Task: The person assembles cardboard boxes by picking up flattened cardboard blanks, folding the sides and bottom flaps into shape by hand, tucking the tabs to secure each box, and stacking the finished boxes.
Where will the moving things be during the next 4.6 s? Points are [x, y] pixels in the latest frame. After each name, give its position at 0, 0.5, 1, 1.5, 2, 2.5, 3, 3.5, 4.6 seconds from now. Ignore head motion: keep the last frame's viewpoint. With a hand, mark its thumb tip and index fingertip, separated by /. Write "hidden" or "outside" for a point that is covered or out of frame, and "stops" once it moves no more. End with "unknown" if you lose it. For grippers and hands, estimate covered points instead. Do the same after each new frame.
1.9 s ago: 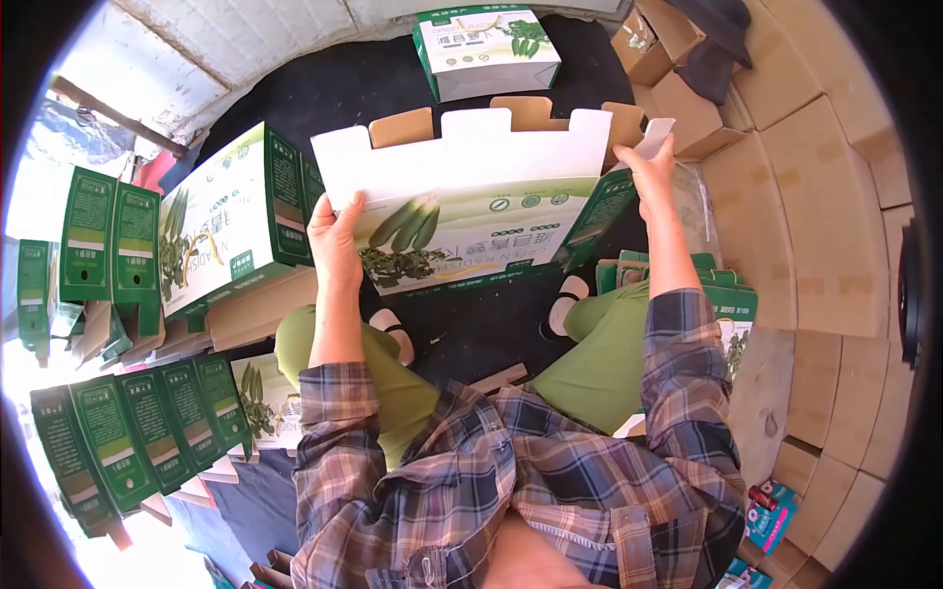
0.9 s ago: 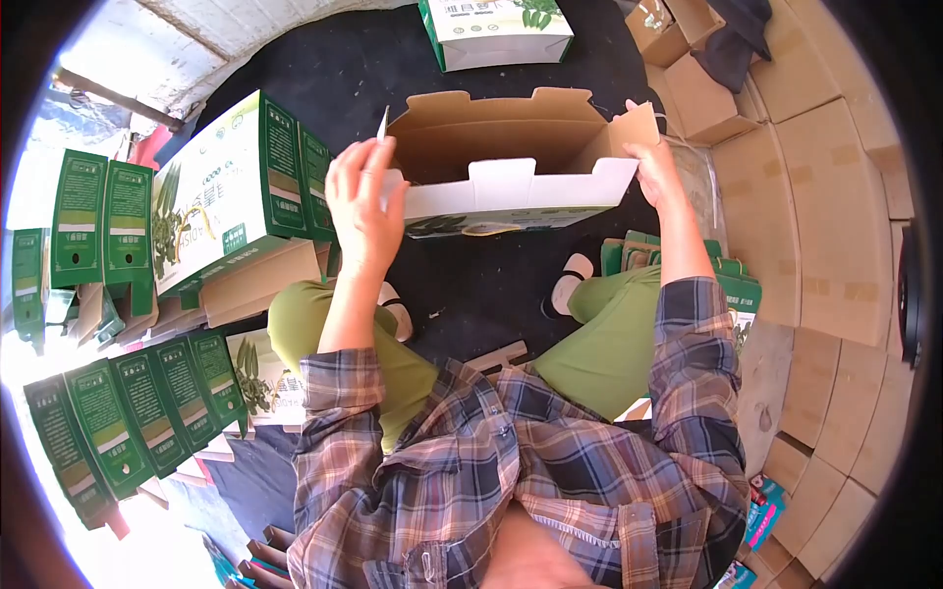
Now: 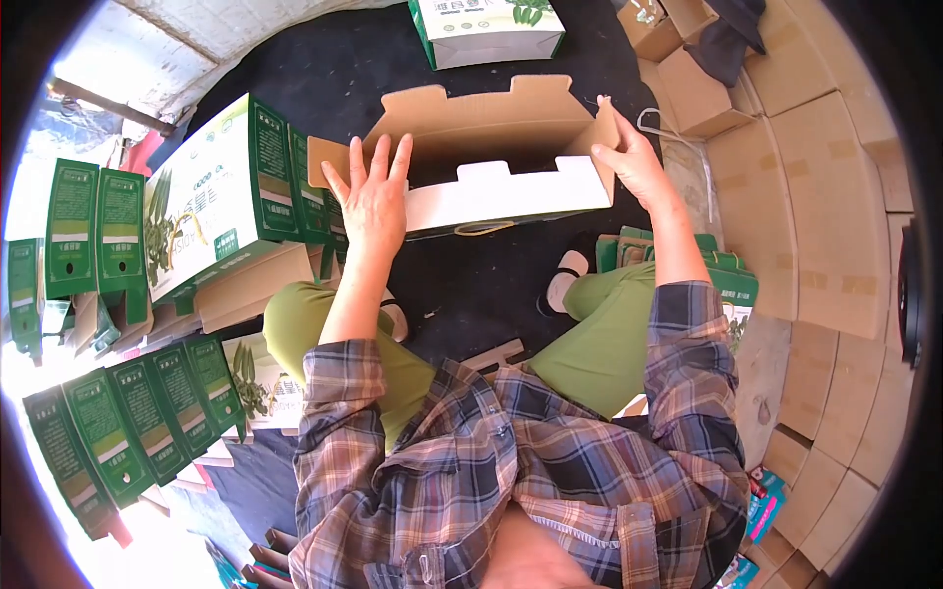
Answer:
green and white radish gift box: [486, 165] [485, 166] [490, 159] [490, 174] [488, 181] [490, 185] [493, 234] [486, 179] [473, 189]
left hand: [388, 191]/[405, 137] [385, 183]/[402, 135] [413, 182]/[373, 133] [397, 167]/[368, 141] [428, 197]/[402, 135] [422, 195]/[399, 145] [374, 184]/[389, 199] [357, 191]/[365, 186] [383, 196]/[347, 170]
right hand: [599, 147]/[604, 99] [584, 155]/[571, 112] [583, 153]/[571, 102] [583, 153]/[565, 123] [556, 169]/[568, 121] [552, 167]/[571, 127] [590, 156]/[579, 179] [614, 137]/[600, 150] [589, 125]/[582, 117]

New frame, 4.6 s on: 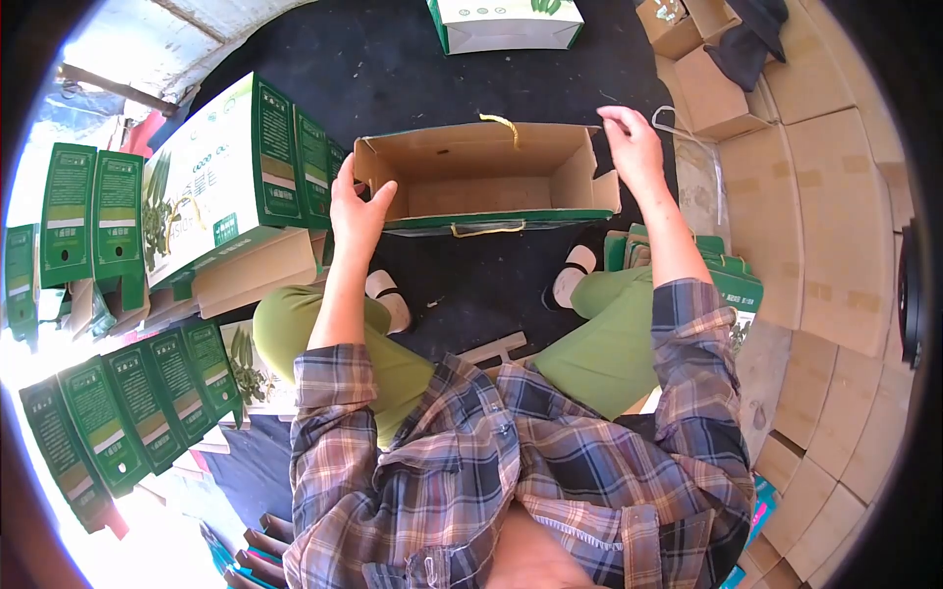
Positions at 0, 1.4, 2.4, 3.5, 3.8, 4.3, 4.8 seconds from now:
left hand: [392, 183]/[354, 154] [363, 193]/[363, 146] [415, 206]/[394, 145] [430, 228]/[426, 177] [427, 232]/[428, 180] [436, 231]/[428, 173] [445, 226]/[447, 180]
right hand: [608, 120]/[602, 112] [597, 191]/[604, 163] [564, 185]/[567, 158] [565, 225]/[558, 171] [566, 219]/[556, 173] [560, 223]/[548, 172] [559, 217]/[551, 167]

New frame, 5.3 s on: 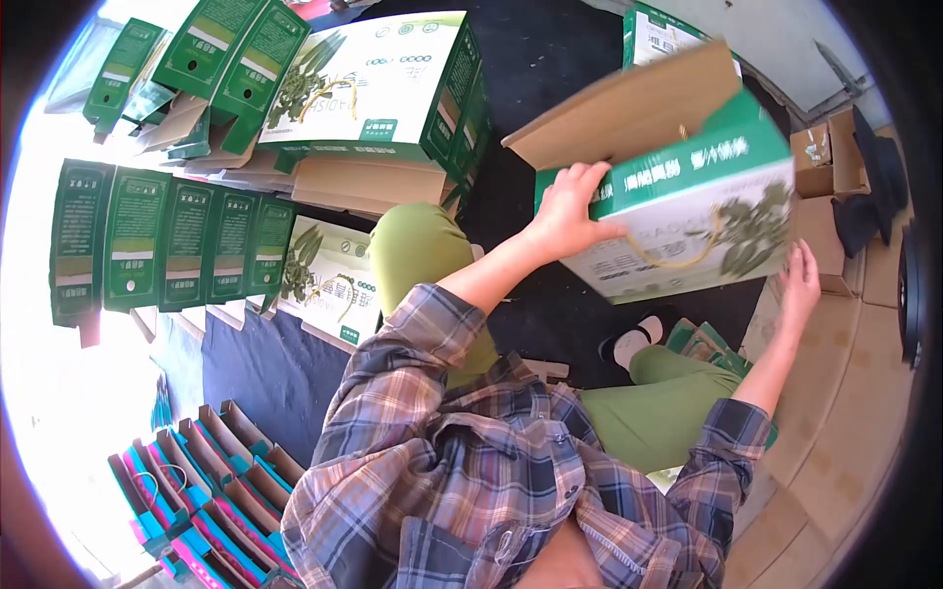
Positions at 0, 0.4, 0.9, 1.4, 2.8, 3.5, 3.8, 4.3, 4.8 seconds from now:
green and white radish gift box: [663, 184] [546, 131] [265, 273] [337, 302] [318, 286] [311, 273] stops
green and white radish gift box: [670, 477] [670, 477] [670, 477] [670, 477] [670, 477] [670, 477] [670, 477] [726, 456] [739, 472]
left hand: [615, 235]/[607, 170] [411, 191]/[386, 142] [253, 372]/[260, 345] [324, 354]/[336, 343] [303, 336]/[314, 327] [313, 258]/[293, 246] [520, 175]/[521, 141] [572, 229]/[595, 206] [586, 237]/[611, 213]
right hand: [796, 250]/[799, 241] [800, 243]/[800, 233] [760, 233]/[761, 221] [738, 245]/[739, 230] [721, 247]/[722, 231] [752, 363]/[750, 359] [654, 418]/[646, 414] [642, 443]/[636, 432] [675, 488]/[675, 474]

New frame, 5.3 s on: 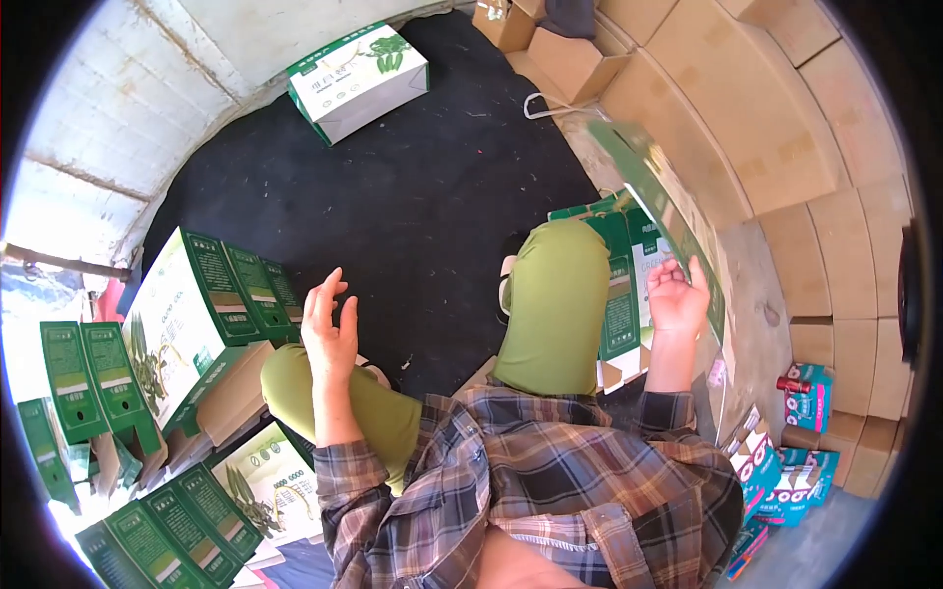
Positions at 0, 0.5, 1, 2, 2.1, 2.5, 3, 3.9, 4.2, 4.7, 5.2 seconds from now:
green and white radish gift box: [675, 250] [465, 97] [317, 172] [379, 211] [378, 213] [375, 203] [365, 228] [371, 229] [364, 225] [358, 225] [367, 236]
left hand: [349, 300]/[340, 269] [314, 305]/[301, 278] [209, 275]/[200, 275] [286, 280]/[276, 263] [286, 279]/[274, 261] [303, 280]/[278, 257] [299, 300]/[276, 279] [310, 275]/[277, 235] [312, 277]/[279, 228] [302, 277]/[255, 239] [295, 268]/[277, 253]
right hand: [697, 259]/[686, 256] [549, 79]/[542, 74] [513, 100]/[496, 88] [515, 91]/[566, 75] [519, 98]/[560, 76] [515, 138]/[489, 101] [489, 152]/[460, 117] [490, 150]/[467, 113] [458, 158]/[446, 123] [462, 171]/[426, 129] [459, 171]/[434, 131]

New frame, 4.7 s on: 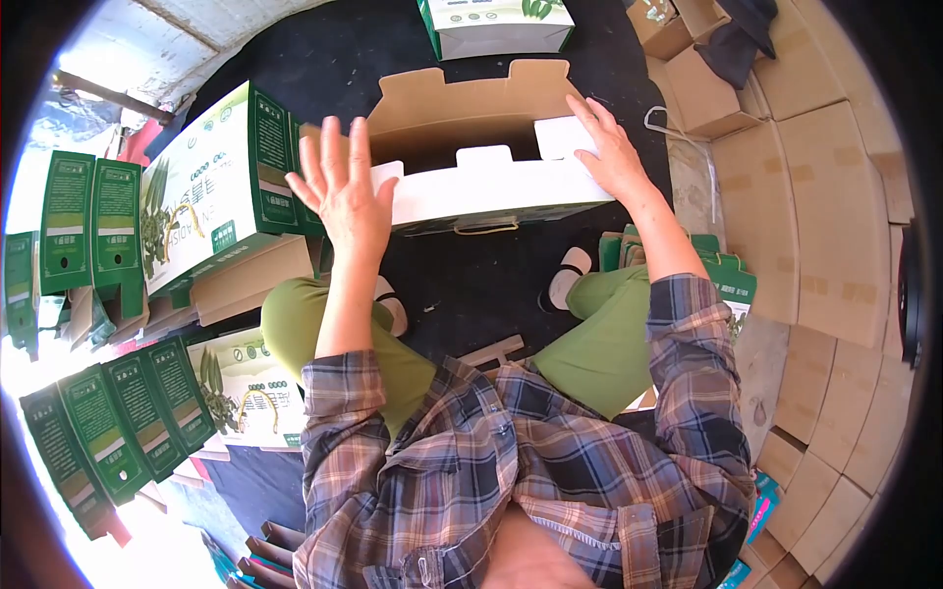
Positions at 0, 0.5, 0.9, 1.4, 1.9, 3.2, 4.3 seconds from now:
green and white radish gift box: [489, 158] [489, 172] [491, 173] [488, 175] [487, 239] [460, 181] [458, 189]
left hand: [386, 183]/[358, 122] [380, 171]/[365, 147] [415, 177]/[380, 121] [419, 184]/[394, 131] [356, 172]/[360, 182] [337, 202]/[346, 201] [342, 213]/[342, 164]
right hand: [584, 153]/[571, 98] [580, 151]/[576, 103] [577, 150]/[570, 119] [555, 165]/[570, 115] [595, 152]/[587, 171] [569, 189]/[565, 187] [569, 193]/[573, 169]

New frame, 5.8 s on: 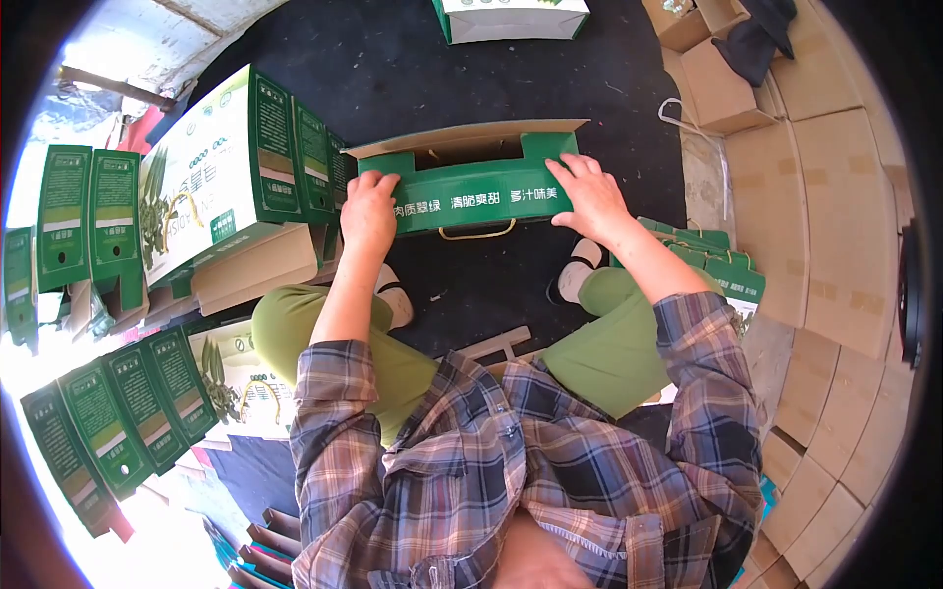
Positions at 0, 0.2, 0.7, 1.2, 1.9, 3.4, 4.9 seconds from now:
green and white radish gift box: [471, 180] [469, 180] [469, 180] [470, 182] [472, 177] [221, 407] [230, 393]
left hand: [392, 208]/[392, 172] [416, 233]/[405, 179] [406, 233]/[408, 178] [416, 233]/[410, 171] [445, 226]/[444, 177] [238, 478]/[237, 454] [222, 414]/[203, 407]
right hand: [562, 217]/[554, 161] [563, 216]/[550, 162] [561, 212]/[547, 161] [559, 213]/[541, 164] [558, 209]/[549, 160] [625, 125]/[618, 111] [632, 134]/[628, 113]

